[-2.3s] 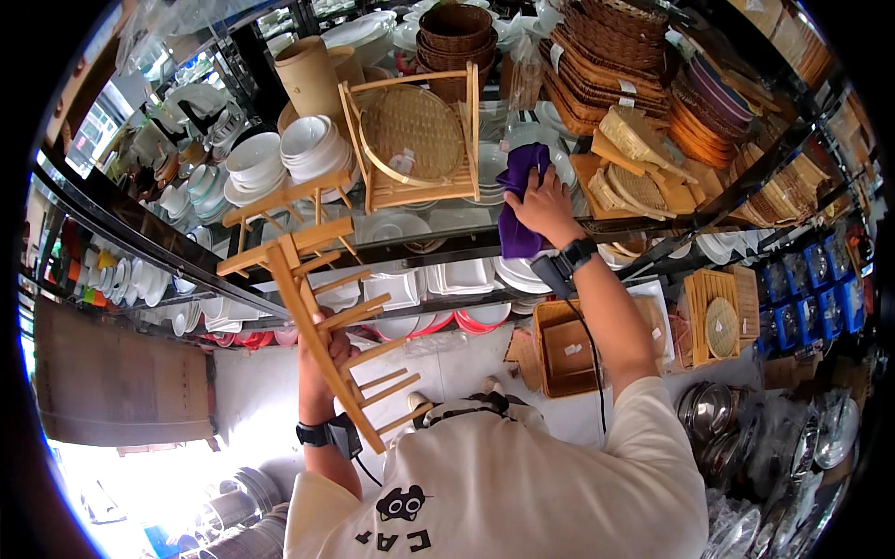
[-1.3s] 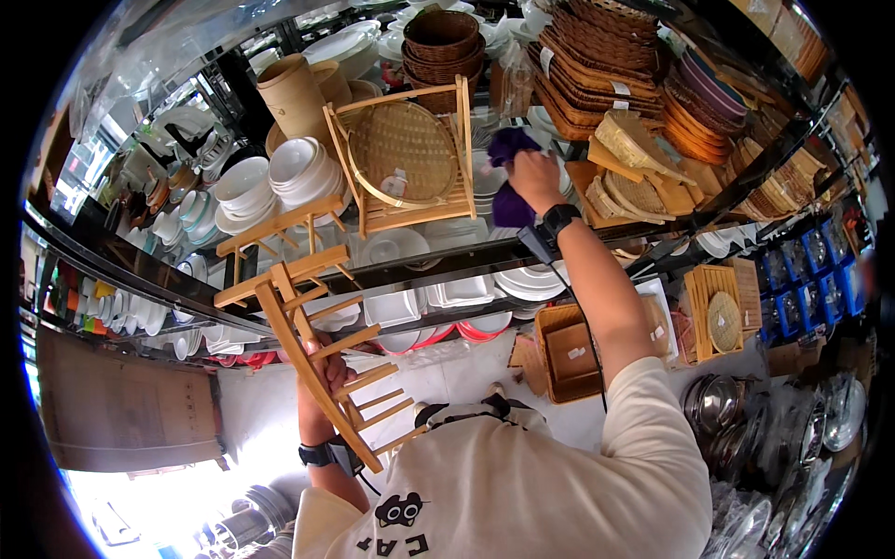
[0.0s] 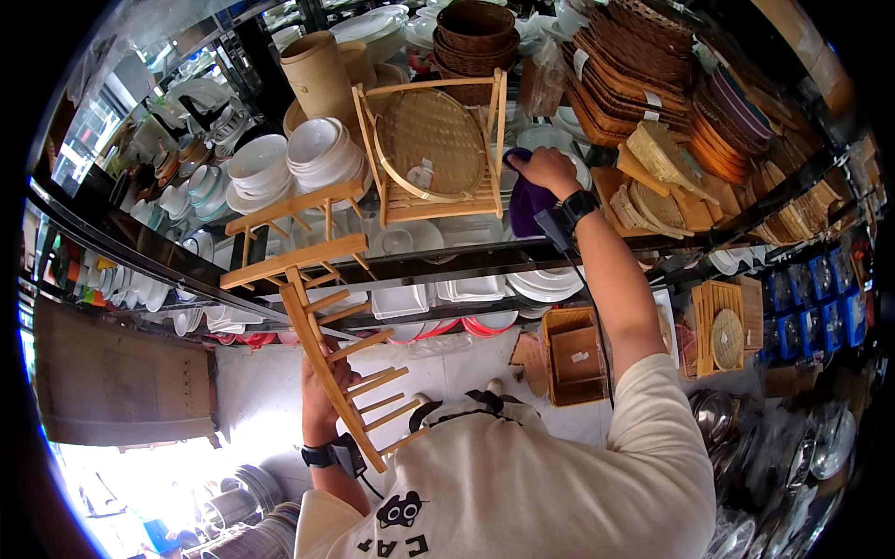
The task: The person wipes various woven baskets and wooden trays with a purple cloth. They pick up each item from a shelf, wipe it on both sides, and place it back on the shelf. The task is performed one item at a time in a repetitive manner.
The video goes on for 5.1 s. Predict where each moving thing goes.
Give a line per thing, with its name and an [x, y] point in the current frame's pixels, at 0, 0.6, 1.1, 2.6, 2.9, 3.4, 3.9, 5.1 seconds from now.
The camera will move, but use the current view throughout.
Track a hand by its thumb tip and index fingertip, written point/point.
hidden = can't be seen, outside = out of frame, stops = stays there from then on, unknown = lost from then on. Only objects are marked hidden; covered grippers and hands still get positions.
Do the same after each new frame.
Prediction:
purple cloth: [526, 198] [515, 172] [542, 256] [594, 403] [608, 382] [613, 332] [593, 269] [589, 304]
wooden peg dish rack: [350, 366] [331, 392] [328, 379] [585, 268] [591, 258] [592, 224] [567, 182] [557, 159]
left hand: [321, 345]/[334, 352] [301, 371]/[312, 372] [308, 360]/[322, 355] [540, 248]/[550, 256] [536, 229]/[557, 244] [516, 246]/[525, 235] [343, 308]/[372, 307] [274, 257]/[289, 241]
right hand: [509, 160]/[538, 164] [506, 139]/[529, 138] [537, 227]/[551, 204] [601, 371]/[601, 332] [632, 337]/[616, 311] [641, 284]/[618, 268] [620, 227]/[600, 222] [623, 263]/[614, 248]

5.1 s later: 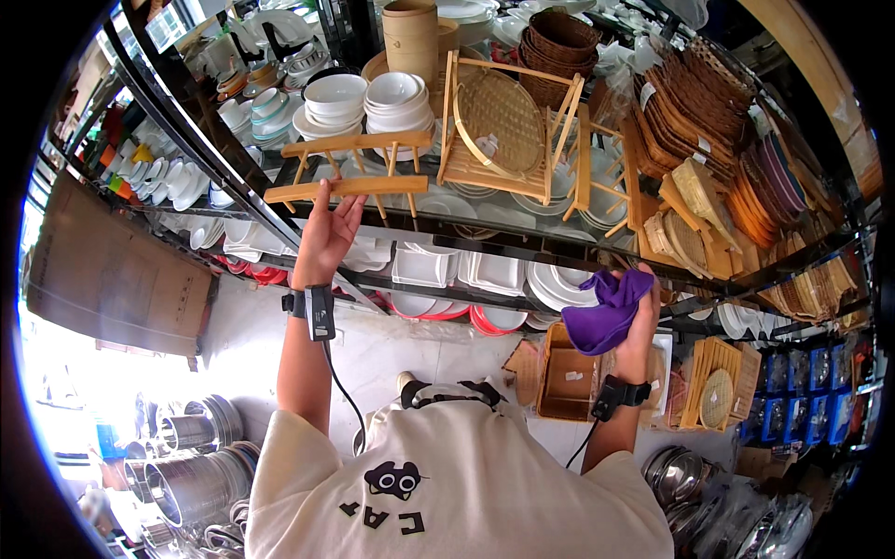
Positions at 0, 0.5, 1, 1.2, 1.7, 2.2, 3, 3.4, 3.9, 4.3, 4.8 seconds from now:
purple cloth: [604, 310] [569, 324] [467, 301] [475, 318] [568, 324] [651, 288] [531, 351] [595, 382] [642, 370] [654, 315] [648, 251]
wooden peg dish rack: [352, 168] [321, 238] [397, 267] [417, 257] [553, 276] [553, 299] [572, 279] [593, 257] [634, 237] [640, 190] [625, 159]
left hand: [324, 184]/[341, 175] [296, 275]/[318, 259] [365, 318]/[390, 304] [375, 306]/[404, 293] [502, 302]/[509, 301] [514, 328]/[515, 320] [506, 290]/[522, 297] [537, 220]/[567, 262] [584, 207]/[604, 217] [569, 232]/[579, 220] [574, 203]/[580, 180]
right hand: [644, 278]/[638, 264] [594, 290]/[583, 280] [450, 299]/[482, 234] [461, 322]/[491, 261] [565, 317]/[602, 286] [639, 281]/[692, 267] [533, 373]/[546, 345] [592, 369]/[597, 340] [646, 345]/[644, 333] [671, 275]/[659, 261] [663, 205]/[647, 204]

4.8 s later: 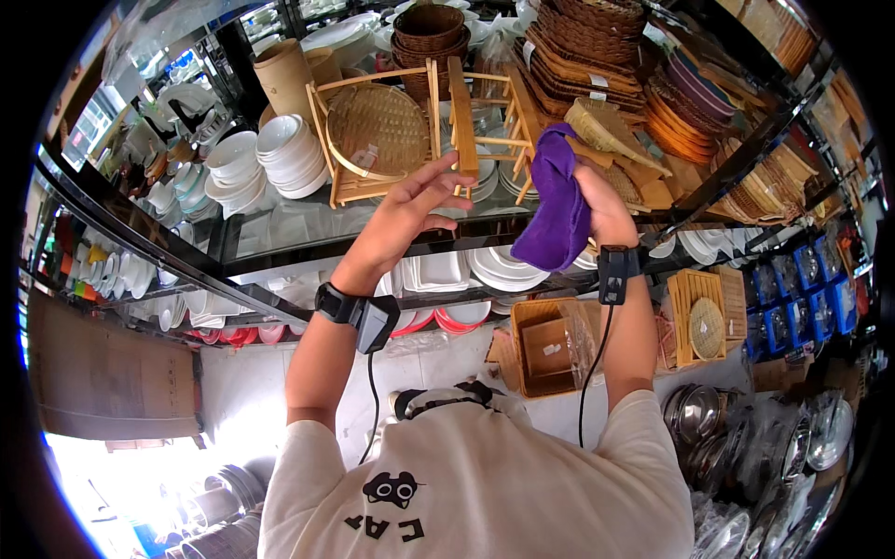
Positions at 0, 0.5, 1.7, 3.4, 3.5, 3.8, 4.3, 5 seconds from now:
purple cloth: [554, 203] [543, 191] [539, 211] [668, 328] [663, 331] [625, 353] [585, 366] [549, 314]
large woven bamboo scoop: [610, 131] [610, 131] [610, 131] [625, 240] [618, 256] [588, 295] [515, 323] [469, 340]
left hand: [446, 182]/[455, 158] [449, 184]/[452, 153] [454, 196]/[456, 172] [568, 257]/[580, 241] [564, 272]/[577, 257] [522, 315]/[535, 277] [444, 316]/[450, 298] [430, 337]/[425, 317]
right hand: [554, 151]/[538, 157] [541, 147]/[529, 156] [543, 174]/[541, 162] [691, 296]/[676, 280] [686, 298]/[669, 285] [625, 326]/[623, 305] [575, 348]/[572, 323] [566, 305]/[587, 280]

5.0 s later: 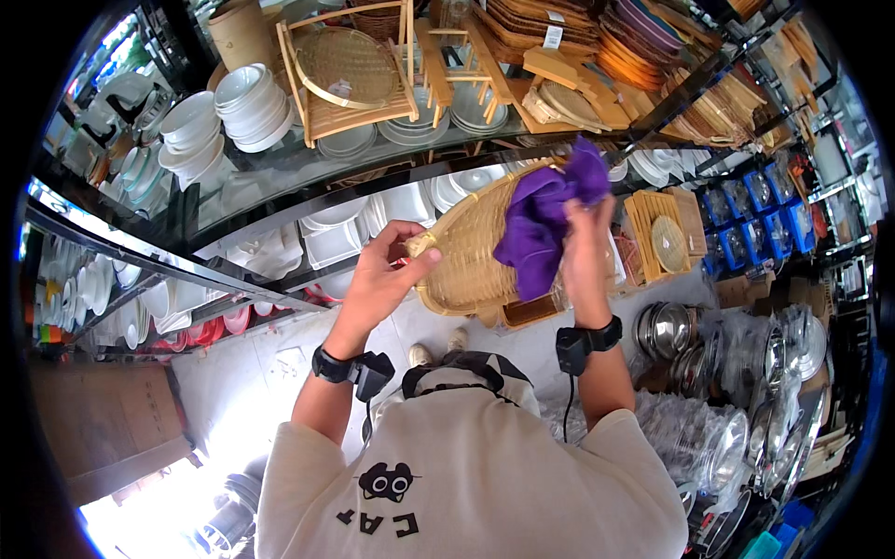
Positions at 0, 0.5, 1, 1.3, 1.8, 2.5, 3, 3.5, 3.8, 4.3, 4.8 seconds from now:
purple cloth: [545, 217] [473, 216] [567, 221] [596, 200] [590, 207] [603, 214] [600, 228] [599, 227] [603, 233] [616, 245] [618, 246]
large woven bamboo scoop: [478, 249] [503, 198] [554, 206] [620, 174] [607, 176] [504, 42] [471, 47] stops
left hand: [437, 252]/[424, 237] [456, 231]/[440, 217] [517, 241]/[497, 215] [586, 221]/[566, 195] [583, 204]/[559, 181] [451, 37]/[447, 46] [433, 48]/[430, 52] [450, 73]/[418, 63] [532, 133]/[528, 118] [565, 123]/[565, 113] [566, 117]/[560, 114]
right hand: [563, 204]/[576, 183] [479, 255]/[473, 221] [586, 240]/[577, 220] [599, 222]/[592, 205] [608, 227]/[594, 215] [620, 219]/[613, 201] [615, 232]/[607, 216] [614, 232]/[607, 216] [617, 237]/[610, 222] [628, 251]/[623, 234] [630, 252]/[625, 235]

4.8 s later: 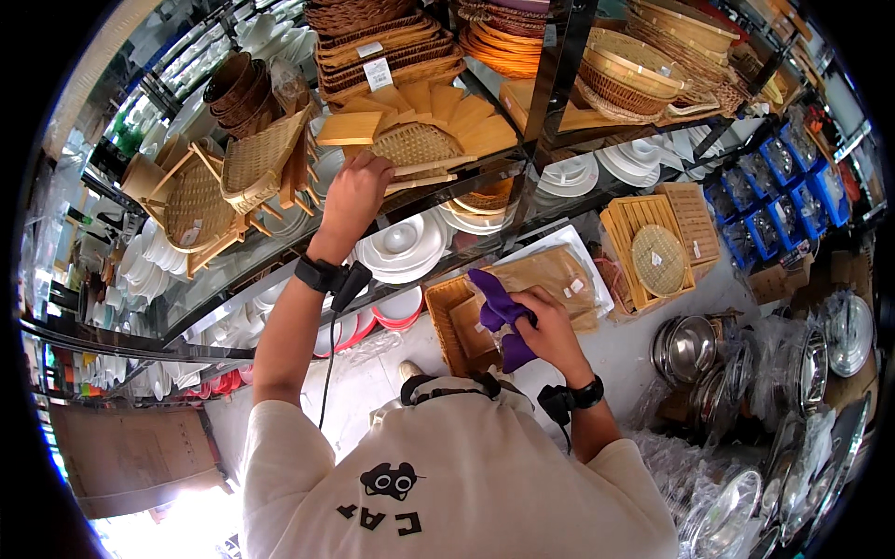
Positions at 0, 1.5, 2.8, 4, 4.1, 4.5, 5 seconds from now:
purple cloth: [502, 313] [569, 311] [475, 268] [405, 291] [422, 290] [500, 279] [515, 278]
medium woven bamboo scoop: [414, 148] [519, 258] [450, 310] [376, 270] [390, 272] [469, 270] [486, 264]
left hand: [389, 174]/[387, 171] [440, 302]/[467, 289] [440, 297]/[432, 272] [389, 305]/[376, 281] [403, 309]/[389, 285] [459, 307]/[444, 286] [469, 297]/[453, 282]
right hand: [523, 317]/[512, 297] [585, 285]/[574, 252] [483, 301]/[484, 258] [378, 311]/[379, 291] [394, 321]/[394, 302] [487, 312]/[483, 293] [475, 307]/[464, 286]

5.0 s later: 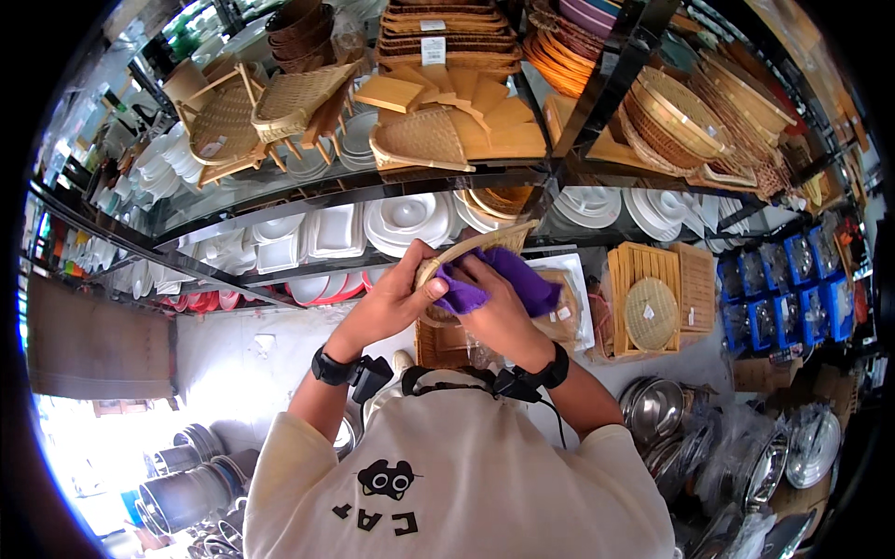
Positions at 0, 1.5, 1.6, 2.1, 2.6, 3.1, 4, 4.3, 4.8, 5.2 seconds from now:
purple cloth: [501, 281] [494, 292] [492, 292] [485, 291] [498, 305] [498, 309] [468, 259] [463, 263] [493, 259] [470, 264]
medium woven bamboo scoop: [471, 254] [298, 80] [294, 84] [306, 85] stops
small woven bamboo scoop: [418, 141] [418, 141] [418, 141] [418, 141] [418, 141] [412, 169] [449, 242] [445, 254] [448, 262] [437, 263]
left hand: [448, 282]/[439, 265] [264, 70]/[253, 73] [270, 68]/[252, 84] [311, 77]/[301, 74] [379, 139]/[368, 151] [370, 151]/[371, 154] [449, 261]/[442, 219] [442, 271]/[434, 226] [416, 257]/[411, 224] [408, 259]/[405, 220]
right hand: [453, 296]/[449, 273] [492, 292]/[497, 280] [490, 294]/[495, 281] [490, 297]/[497, 287] [501, 307]/[509, 297] [503, 311]/[510, 301] [450, 258]/[450, 236] [453, 282]/[446, 269] [491, 280]/[492, 251] [461, 299]/[461, 278]

